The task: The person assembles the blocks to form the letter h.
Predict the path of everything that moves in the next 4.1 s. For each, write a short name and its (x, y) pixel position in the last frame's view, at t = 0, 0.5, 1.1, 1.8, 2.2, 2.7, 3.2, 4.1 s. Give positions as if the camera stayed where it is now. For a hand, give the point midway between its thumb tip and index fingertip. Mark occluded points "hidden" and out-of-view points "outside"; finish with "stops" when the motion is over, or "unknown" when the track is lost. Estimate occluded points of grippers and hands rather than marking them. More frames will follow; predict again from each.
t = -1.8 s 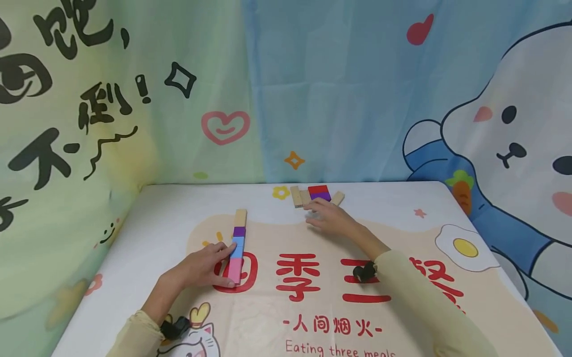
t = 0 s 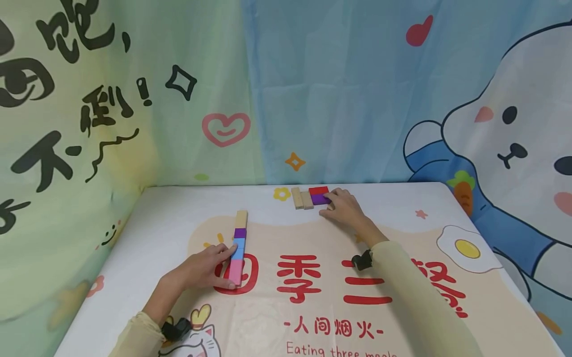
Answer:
purple block: (320, 199) (321, 200) (321, 201) (322, 202) (322, 201) (322, 202) (324, 201) (310, 189)
right hand: (328, 202) (328, 203) (328, 202) (330, 203) (330, 201) (329, 201) (332, 199) (319, 190)

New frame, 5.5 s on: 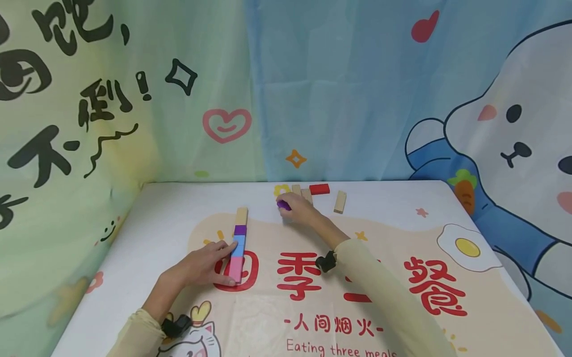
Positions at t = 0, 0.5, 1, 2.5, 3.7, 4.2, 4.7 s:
purple block: (283, 205) (279, 208) (262, 200) (244, 201) stops
right hand: (286, 205) (279, 212) (264, 201) (251, 202) (286, 193) (315, 198) (313, 202)

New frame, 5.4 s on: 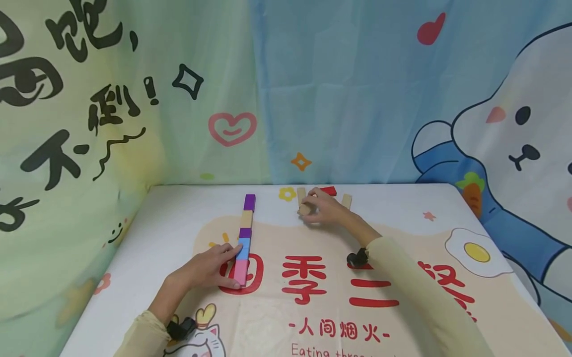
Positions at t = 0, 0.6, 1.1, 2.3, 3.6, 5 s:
plain wooden block: (306, 210) (283, 221) (277, 223) (261, 228) stops
right hand: (309, 211) (288, 223) (284, 224) (270, 229) (268, 228) (267, 225)

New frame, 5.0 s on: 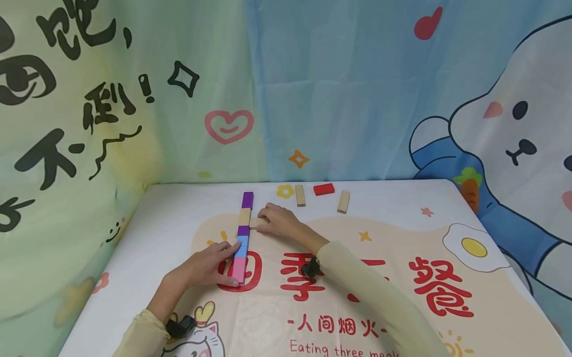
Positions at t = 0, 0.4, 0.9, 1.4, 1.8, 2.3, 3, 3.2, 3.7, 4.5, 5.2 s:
red block: (324, 188) (324, 188) (324, 188) (324, 188) (324, 188) (323, 189) (322, 193) (322, 193) (302, 200) (281, 223) (281, 222)
right hand: (265, 223) (271, 220) (306, 214) (325, 205) (331, 194) (332, 191) (330, 193) (329, 194) (310, 201) (290, 222) (302, 216)

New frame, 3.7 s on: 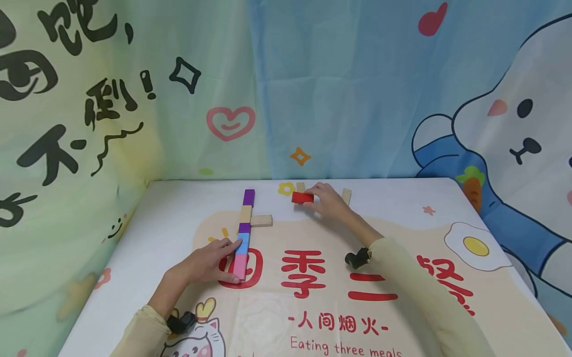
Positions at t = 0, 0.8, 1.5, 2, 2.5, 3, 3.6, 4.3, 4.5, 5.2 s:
red block: (303, 198) (282, 220) stops
plain wooden block: (346, 196) (346, 196) (346, 196) (346, 196) (344, 199) (344, 200) (345, 200) (298, 234) (294, 237) (291, 236)
right hand: (311, 199) (291, 220) (303, 214) (352, 204) (349, 201) (349, 200) (350, 199) (303, 233) (299, 236) (298, 233)

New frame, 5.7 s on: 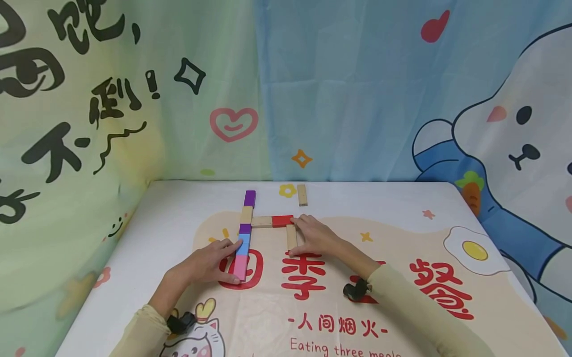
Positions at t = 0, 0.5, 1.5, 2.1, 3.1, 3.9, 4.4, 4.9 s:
plain wooden block: (302, 194) (302, 194) (302, 196) (298, 199) (292, 266) stops
right hand: (296, 235) (301, 216) (307, 196) (303, 199) (294, 265) (298, 253) (297, 245) (296, 235)

